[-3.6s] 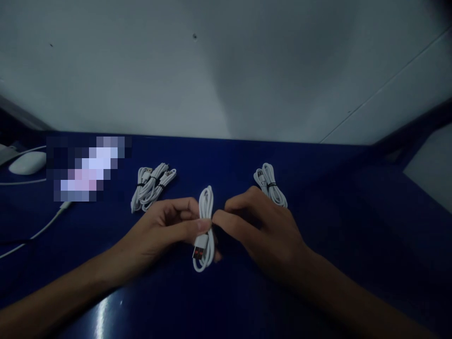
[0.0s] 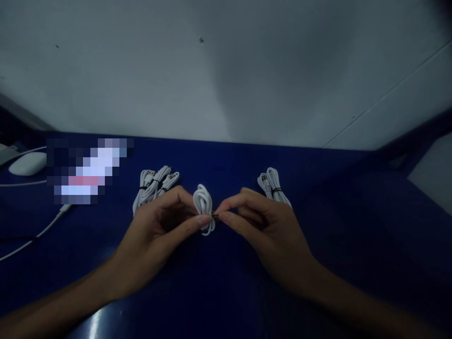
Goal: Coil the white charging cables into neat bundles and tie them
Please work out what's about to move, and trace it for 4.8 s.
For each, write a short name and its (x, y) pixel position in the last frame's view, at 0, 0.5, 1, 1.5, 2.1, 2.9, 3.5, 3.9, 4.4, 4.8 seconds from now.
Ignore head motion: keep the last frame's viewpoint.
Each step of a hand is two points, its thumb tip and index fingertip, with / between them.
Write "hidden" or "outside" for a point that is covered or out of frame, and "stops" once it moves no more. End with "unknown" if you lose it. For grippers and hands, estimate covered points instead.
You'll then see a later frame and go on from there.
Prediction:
white USB charging cable: (204, 209) (208, 211) (205, 212) (207, 216) (211, 230) (217, 216) (187, 200) (192, 213) (202, 226) (203, 200)
black twist tie: (215, 216) (215, 217) (216, 218) (219, 222) (220, 225) (215, 216) (225, 222) (217, 224) (220, 213) (223, 205)
left hand: (211, 221)/(204, 219) (208, 226)/(205, 222) (204, 225)/(204, 219) (203, 225)/(206, 219) (204, 235)/(214, 225) (202, 222)/(218, 220) (204, 210)/(199, 218) (209, 222)/(204, 239) (217, 242)/(219, 253) (221, 202)/(214, 227)
right hand: (221, 215)/(215, 221) (222, 217)/(232, 227) (225, 217)/(215, 234) (226, 212)/(225, 238) (222, 220)/(225, 245) (230, 208)/(237, 238) (230, 214)/(228, 236) (225, 226)/(217, 235) (225, 229)/(216, 239) (231, 209)/(218, 209)

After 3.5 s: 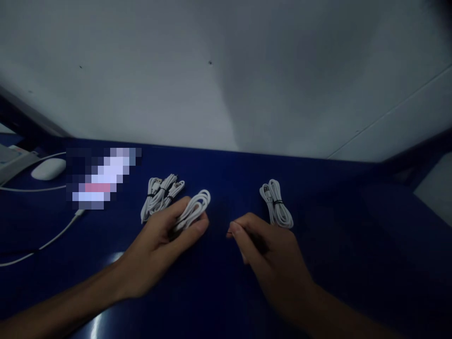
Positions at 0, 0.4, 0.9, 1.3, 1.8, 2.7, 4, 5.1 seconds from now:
white USB charging cable: (193, 211) (198, 223) (207, 236) (208, 210) (207, 195) (219, 231) (232, 216) (222, 213)
black twist tie: (228, 233) (220, 235) (224, 224) (226, 217) (238, 205) hidden hidden hidden
left hand: (209, 221)/(204, 228) (213, 233)/(208, 249) (220, 252)/(221, 263) (225, 214)/(218, 237) (210, 192)/(226, 193) (227, 230)/(221, 216) (224, 207)/(226, 206) (199, 190)/(211, 201)
right hand: (233, 225)/(231, 246) (228, 237)/(220, 246) (227, 240)/(219, 249) (234, 221)/(221, 220) (244, 212)/(235, 205) (222, 233)/(219, 232) (247, 202)/(235, 225) (251, 204)/(244, 234)

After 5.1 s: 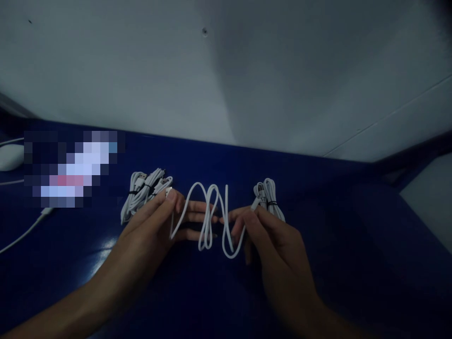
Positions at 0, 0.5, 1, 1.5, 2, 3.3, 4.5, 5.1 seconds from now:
white USB charging cable: (210, 219) (202, 215) (198, 214) (199, 220) (200, 227) (195, 226) (194, 221) (209, 224)
left hand: (185, 192)/(198, 205) (176, 190)/(193, 200) (172, 190)/(193, 201) (178, 191)/(195, 201) (181, 194)/(193, 208) (180, 192)/(192, 206) (166, 185)/(175, 192) (177, 189)/(195, 204)
right hand: (243, 211)/(233, 243) (249, 205)/(231, 234) (243, 209)/(227, 235) (220, 225)/(218, 236) (214, 229)/(216, 231) (219, 225)/(213, 243) (238, 225)/(222, 204) (243, 230)/(236, 189)

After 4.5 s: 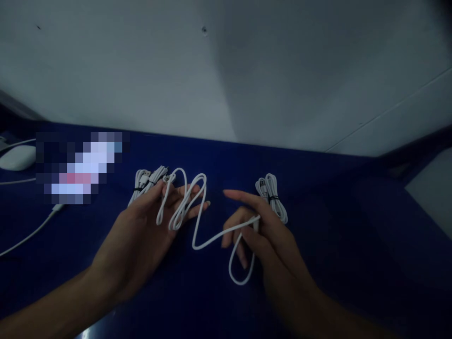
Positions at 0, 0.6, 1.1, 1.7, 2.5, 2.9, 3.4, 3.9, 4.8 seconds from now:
white USB charging cable: (198, 215) (213, 217) (217, 227) (215, 228) (215, 229) (220, 220) (214, 224) (221, 221) (216, 209)
left hand: (170, 181)/(179, 187) (180, 184)/(199, 198) (199, 196)/(202, 217) (195, 195)/(205, 214) (196, 190)/(195, 211) (207, 205)/(211, 225) (205, 200)/(205, 221) (219, 216)/(204, 222) (205, 201)/(172, 215)
right hand: (240, 218)/(225, 197) (246, 223)/(238, 183) (252, 207)/(245, 176) (265, 193)/(244, 242) (240, 215)/(221, 240) (249, 218)/(227, 236) (252, 215)/(228, 235) (262, 199)/(247, 227) (269, 196)/(253, 225)

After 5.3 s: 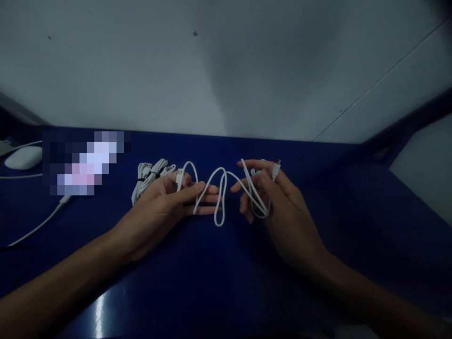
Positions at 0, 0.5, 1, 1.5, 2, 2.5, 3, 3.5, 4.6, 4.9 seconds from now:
white USB charging cable: (222, 193) (225, 188) (227, 189) (225, 191) (226, 205) (233, 205) (228, 214) (222, 217) stops
left hand: (210, 184)/(197, 193) (192, 170)/(201, 179) (202, 171)/(213, 182) (212, 186)/(202, 187) (223, 202)/(219, 189) (221, 198)/(226, 196) (217, 206)/(229, 205) (227, 207)/(227, 208) (220, 200)/(220, 217) (215, 205)/(218, 216)
right hand: (259, 166)/(240, 165) (250, 174)/(243, 168) (243, 169)/(241, 186) (257, 169)/(243, 153) (240, 187)/(219, 169) (248, 178)/(224, 190) (233, 188)/(225, 217) (224, 201)/(224, 232) (228, 197)/(219, 229) (229, 194)/(220, 229)

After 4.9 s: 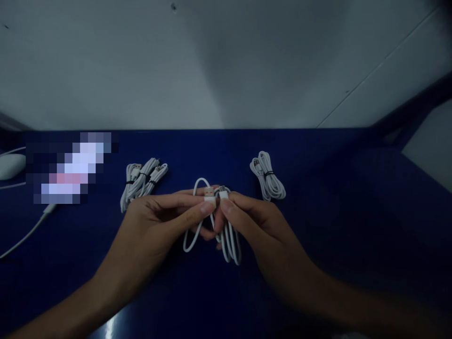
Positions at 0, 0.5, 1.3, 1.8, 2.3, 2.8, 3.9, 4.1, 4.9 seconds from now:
left hand: (209, 208)/(212, 220) (210, 209)/(214, 223) (207, 206)/(219, 206) (208, 206)/(219, 207) (210, 209)/(216, 212) (213, 210)/(217, 221) (210, 209)/(217, 223) (210, 209)/(217, 224) (209, 210)/(214, 222)

